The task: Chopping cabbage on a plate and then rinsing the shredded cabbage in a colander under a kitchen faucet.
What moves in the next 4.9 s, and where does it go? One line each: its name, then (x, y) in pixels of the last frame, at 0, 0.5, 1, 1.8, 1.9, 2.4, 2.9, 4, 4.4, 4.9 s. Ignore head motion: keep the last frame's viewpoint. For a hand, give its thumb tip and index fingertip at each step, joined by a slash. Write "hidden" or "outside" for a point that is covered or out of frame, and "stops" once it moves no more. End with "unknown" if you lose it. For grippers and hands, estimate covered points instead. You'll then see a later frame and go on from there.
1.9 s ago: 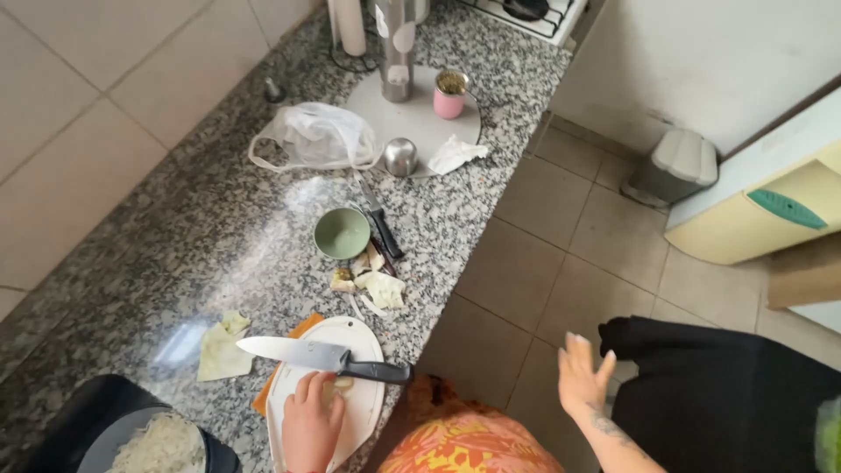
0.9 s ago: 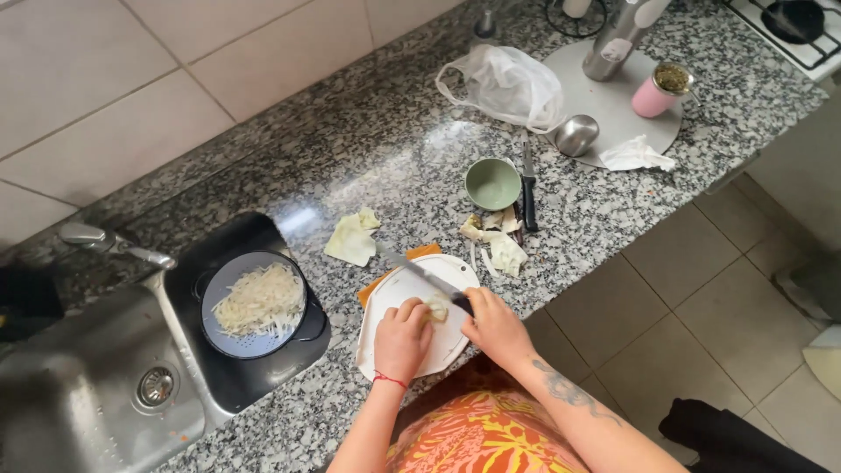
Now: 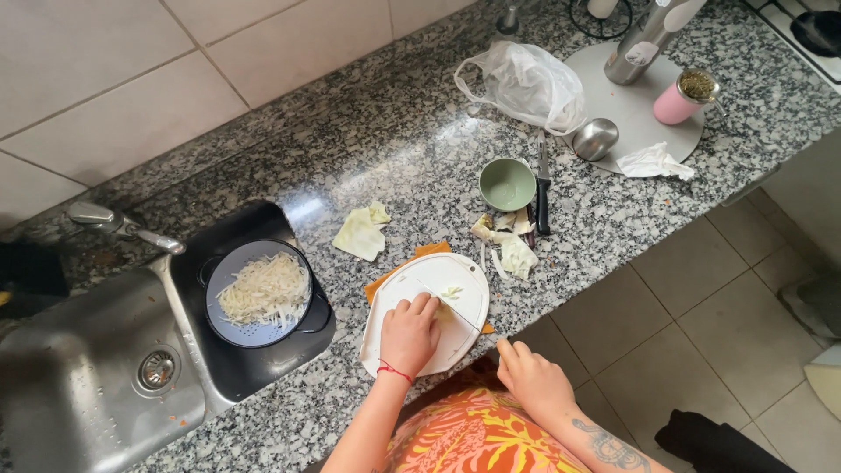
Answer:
large chef's knife with black handle: (470, 323) (437, 292) (438, 293) (446, 313) (439, 303) (429, 290) (432, 291) (436, 303) (431, 294) (434, 302)
right hand: (504, 361)/(505, 350) (465, 334)/(471, 324) (469, 333)/(475, 328) (477, 351)/(483, 345) (468, 337)/(473, 335) (458, 328)/(462, 317) (458, 333)/(460, 315) (460, 346)/(467, 334) (455, 336)/(459, 317) (457, 341)/(464, 329)

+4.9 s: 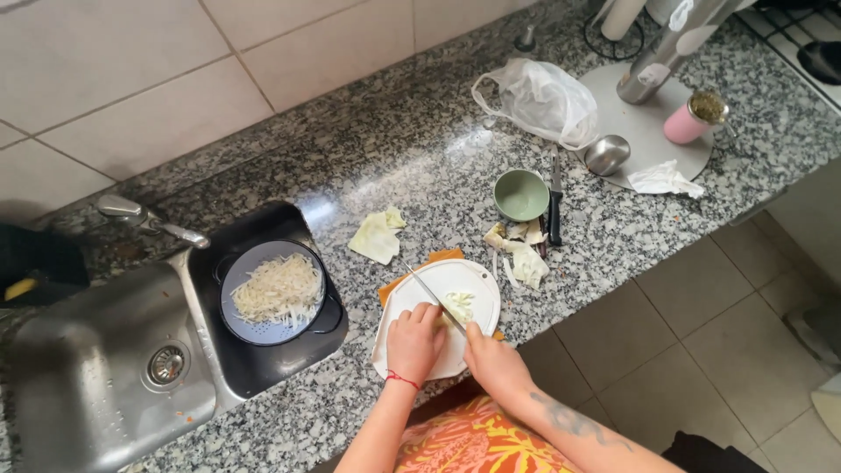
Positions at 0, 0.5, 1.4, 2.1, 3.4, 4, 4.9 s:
right hand: (467, 347)/(474, 335) (482, 344)/(486, 326) (466, 359)/(473, 351) (451, 344)/(458, 337) (469, 357)/(476, 343) (464, 350)/(466, 330) (451, 337)/(455, 319)

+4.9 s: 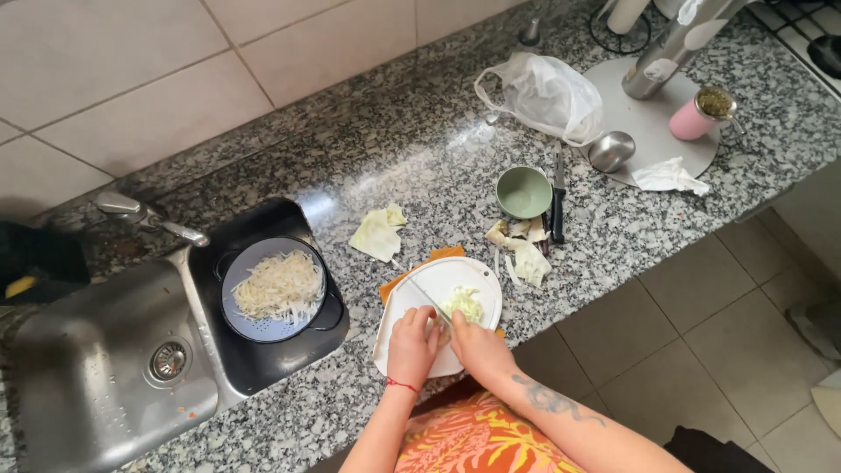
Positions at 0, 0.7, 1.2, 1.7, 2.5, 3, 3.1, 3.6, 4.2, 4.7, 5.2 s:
large chef's knife with black handle: (431, 300) (439, 315) (426, 304) (444, 325) (442, 322) (436, 316) (440, 323) (438, 322) (438, 326) (436, 324) (431, 315)
right hand: (453, 336)/(457, 317) (466, 357)/(469, 338) (451, 340)/(457, 328) (473, 360)/(477, 353) (467, 365)/(473, 353) (461, 361)/(467, 344) (464, 366)/(472, 355) (459, 364)/(468, 361) (459, 366)/(468, 357) (455, 367)/(464, 349) (454, 359)/(461, 344)

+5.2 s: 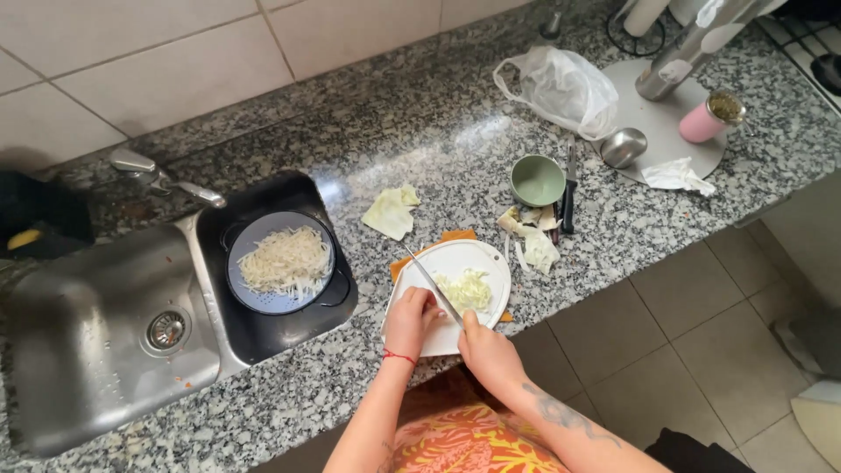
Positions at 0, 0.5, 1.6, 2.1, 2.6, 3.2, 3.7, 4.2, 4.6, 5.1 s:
right hand: (462, 337)/(468, 322) (460, 333)/(466, 321) (449, 319)/(456, 308) (453, 325)/(458, 314) (452, 323)/(458, 313) (454, 342)/(463, 333) (462, 333)/(470, 325) (461, 334)/(466, 320) (452, 326)/(458, 312) (453, 324)/(458, 316)

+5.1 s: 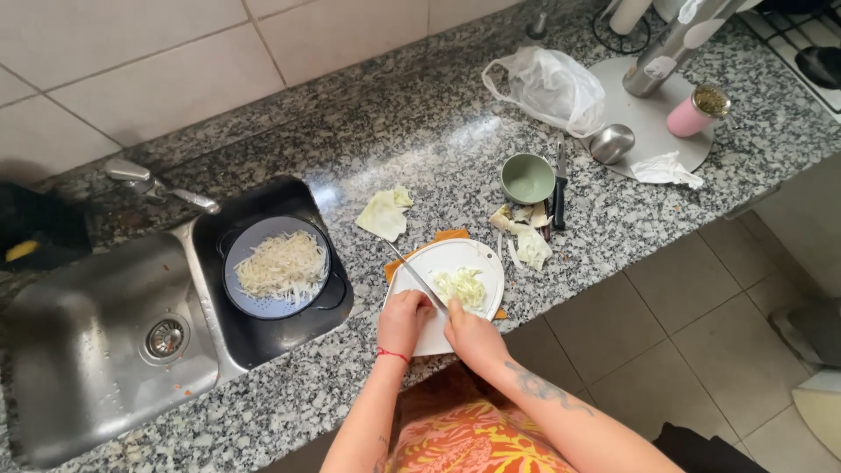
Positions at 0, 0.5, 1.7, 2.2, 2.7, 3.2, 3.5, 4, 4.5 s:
large chef's knife with black handle: (424, 285) (427, 286) (542, 326) (508, 295) (487, 322) (381, 290) (454, 277) (443, 284) (442, 292)
small pile of chopped cabbage: (460, 288) (460, 288) (474, 289) (460, 296) (453, 289) (296, 266) hidden hidden hidden
left hand: (430, 311)/(425, 308) (431, 310)/(424, 306) (473, 298)/(478, 281) (430, 304)/(417, 277) (460, 284)/(457, 279) (304, 255)/(296, 254) (229, 263)/(234, 256) (314, 280)/(323, 275) (263, 278)/(275, 239)
right hand: (448, 324)/(453, 316) (452, 326)/(457, 317) (582, 369)/(584, 359) (543, 332)/(530, 305) (502, 337)/(490, 312) (417, 319)/(401, 290) (476, 309)/(477, 283) (460, 323)/(470, 297) (459, 331)/(468, 307)

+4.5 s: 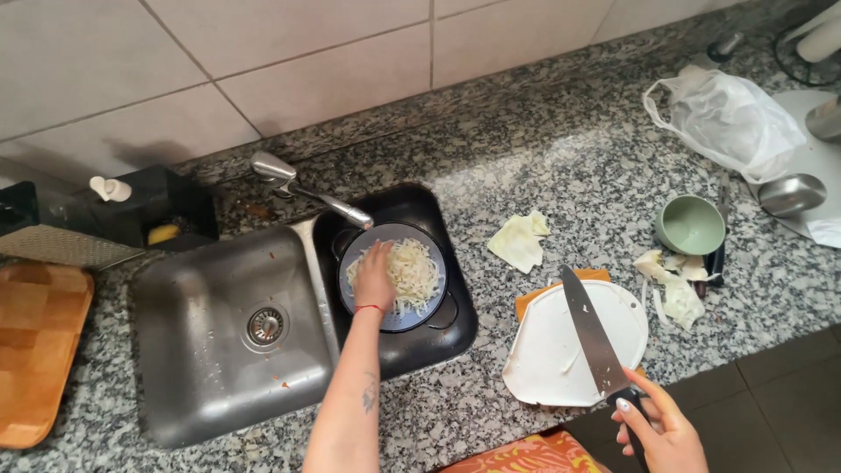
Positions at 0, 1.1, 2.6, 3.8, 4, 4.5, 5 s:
large chef's knife with black handle: (597, 346) (694, 359) (710, 390) (704, 391) (696, 383) (694, 390) (689, 389)
large cabbage leaf: (516, 243) (516, 243) (516, 243) (516, 243) (570, 345) (579, 358) (572, 353)
left hand: (375, 284)/(390, 244) (455, 283)/(454, 254) (526, 252)/(534, 227) (567, 300)/(564, 294) (573, 342)/(578, 340) (577, 366)/(587, 366) (568, 353)/(582, 347)
right hand: (624, 399)/(626, 368) (720, 411)/(716, 379) (734, 452)/(730, 438) (718, 452)/(711, 439) (713, 446)/(706, 428) (713, 454)/(705, 438) (710, 453)/(700, 435)

